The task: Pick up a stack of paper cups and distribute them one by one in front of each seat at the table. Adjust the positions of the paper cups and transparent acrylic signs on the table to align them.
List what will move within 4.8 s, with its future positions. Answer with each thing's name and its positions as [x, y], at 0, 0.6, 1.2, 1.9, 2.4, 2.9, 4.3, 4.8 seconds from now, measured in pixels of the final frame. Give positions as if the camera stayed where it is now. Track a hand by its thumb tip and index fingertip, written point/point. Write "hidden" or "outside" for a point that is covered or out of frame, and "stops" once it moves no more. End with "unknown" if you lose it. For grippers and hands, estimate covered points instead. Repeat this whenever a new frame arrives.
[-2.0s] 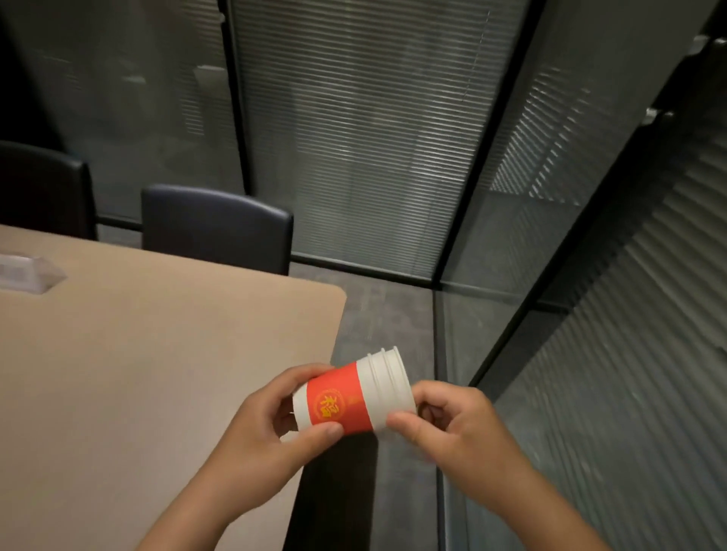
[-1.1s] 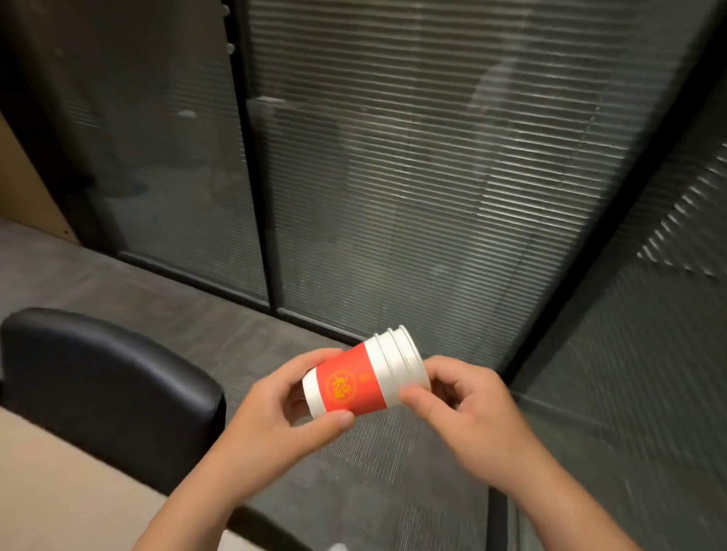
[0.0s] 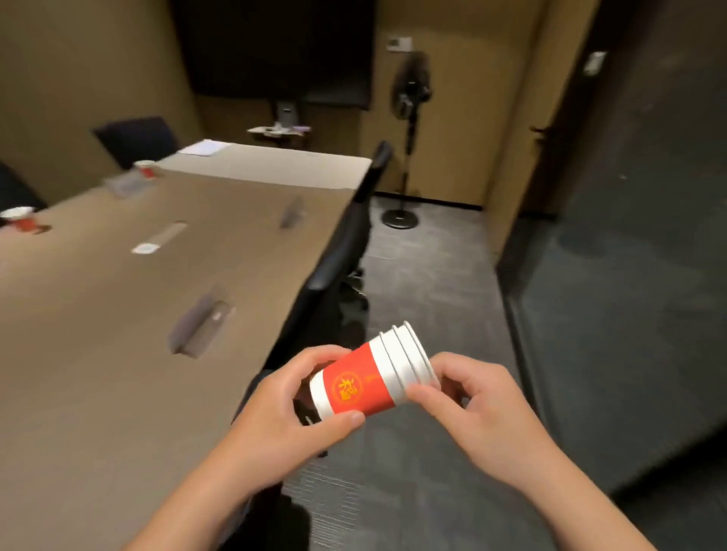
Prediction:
stack of red and white paper cups: [369, 375] [174, 338] [101, 423] [262, 275] [267, 257] [283, 231] [317, 202] [314, 200]
red and white paper cup: hidden [194, 275] [162, 383] stops
red and white paper cup: hidden hidden hidden [269, 228] [276, 237] hidden [279, 250] [279, 250]
left hand: [360, 421]/[356, 357] [184, 335]/[163, 307] [125, 412]/[79, 402] [280, 264]/[260, 246] [286, 246]/[266, 232] [301, 219]/[281, 211] [305, 188]/[295, 184] [301, 207]/[293, 205]
right hand: [409, 387]/[428, 405] [208, 285]/[215, 283] [175, 383]/[164, 389] [283, 224]/[282, 227] [284, 231]/[283, 237] [293, 199]/[280, 195] [323, 193]/[305, 185] [321, 189]/[302, 182]

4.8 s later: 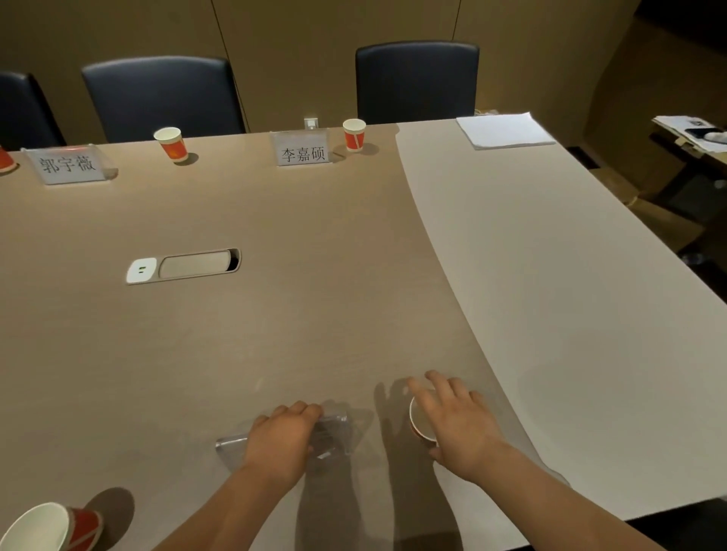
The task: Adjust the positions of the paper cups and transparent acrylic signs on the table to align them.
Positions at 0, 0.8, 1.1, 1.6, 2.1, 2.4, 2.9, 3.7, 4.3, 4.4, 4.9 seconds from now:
red and white paper cup: [52, 531] [52, 531] [52, 531] [52, 531] [30, 548] [43, 505] [62, 481] [34, 491] stops
clear acrylic name sign: [286, 441] [296, 451] [294, 445] [338, 421] [338, 421] [338, 421] [338, 421] [338, 421] [338, 421] [338, 421] hidden
left hand: [307, 443]/[319, 410] [260, 468]/[243, 407] outside/[91, 504] outside outside outside outside outside outside outside outside
right hand: [433, 442]/[411, 379] [329, 455]/[319, 403] [213, 524]/[215, 501] outside outside [15, 530]/[1, 498] [33, 506]/[56, 458] outside outside outside outside

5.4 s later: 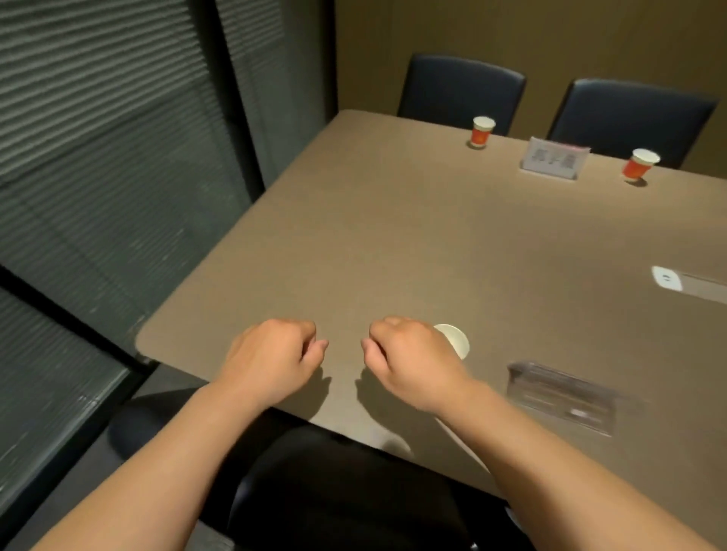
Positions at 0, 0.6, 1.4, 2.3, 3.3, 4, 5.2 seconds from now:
left hand: [325, 336]/[305, 356] outside [90, 158]/[55, 149] [297, 61]/[288, 60] [454, 33]/[451, 30] [553, 38]/[554, 35] [540, 148]/[539, 152]
right hand: [362, 339]/[378, 353] outside [102, 158]/[105, 167] [298, 61]/[299, 67] [461, 30]/[454, 33] [539, 41]/[527, 39] [490, 134]/[486, 138]

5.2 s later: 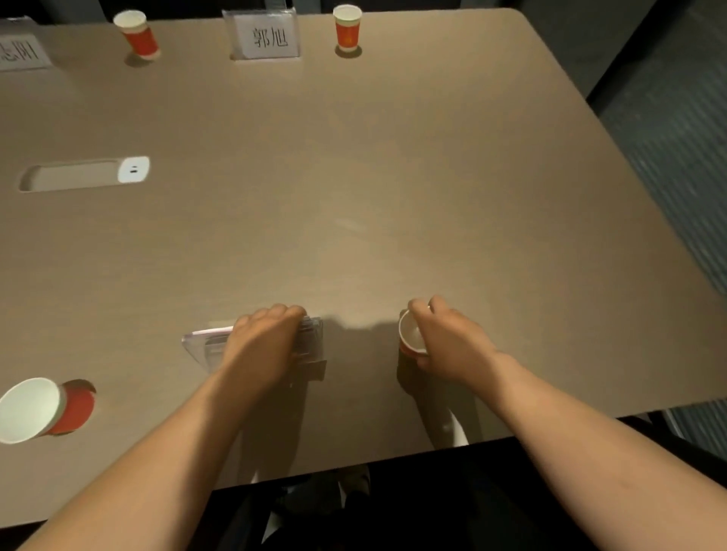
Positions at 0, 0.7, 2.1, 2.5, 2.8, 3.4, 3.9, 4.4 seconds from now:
red and white paper cup: [415, 334] [421, 324] [388, 337] [388, 337] hidden hidden hidden hidden
red and white paper cup: [41, 410] [41, 410] [52, 407] [111, 363] [114, 359] [125, 363] [145, 355] [145, 355]
clear acrylic name sign: [254, 344] [255, 347] [278, 345] [278, 345] [278, 345] [278, 345] [278, 345] hidden
left hand: [296, 355]/[298, 329] [289, 339]/[303, 316] outside outside outside outside outside outside
right hand: [417, 349]/[418, 316] [414, 344]/[415, 304] [19, 460]/outside [44, 398]/[54, 350] [41, 392]/[57, 345] [32, 395]/[50, 345] outside outside

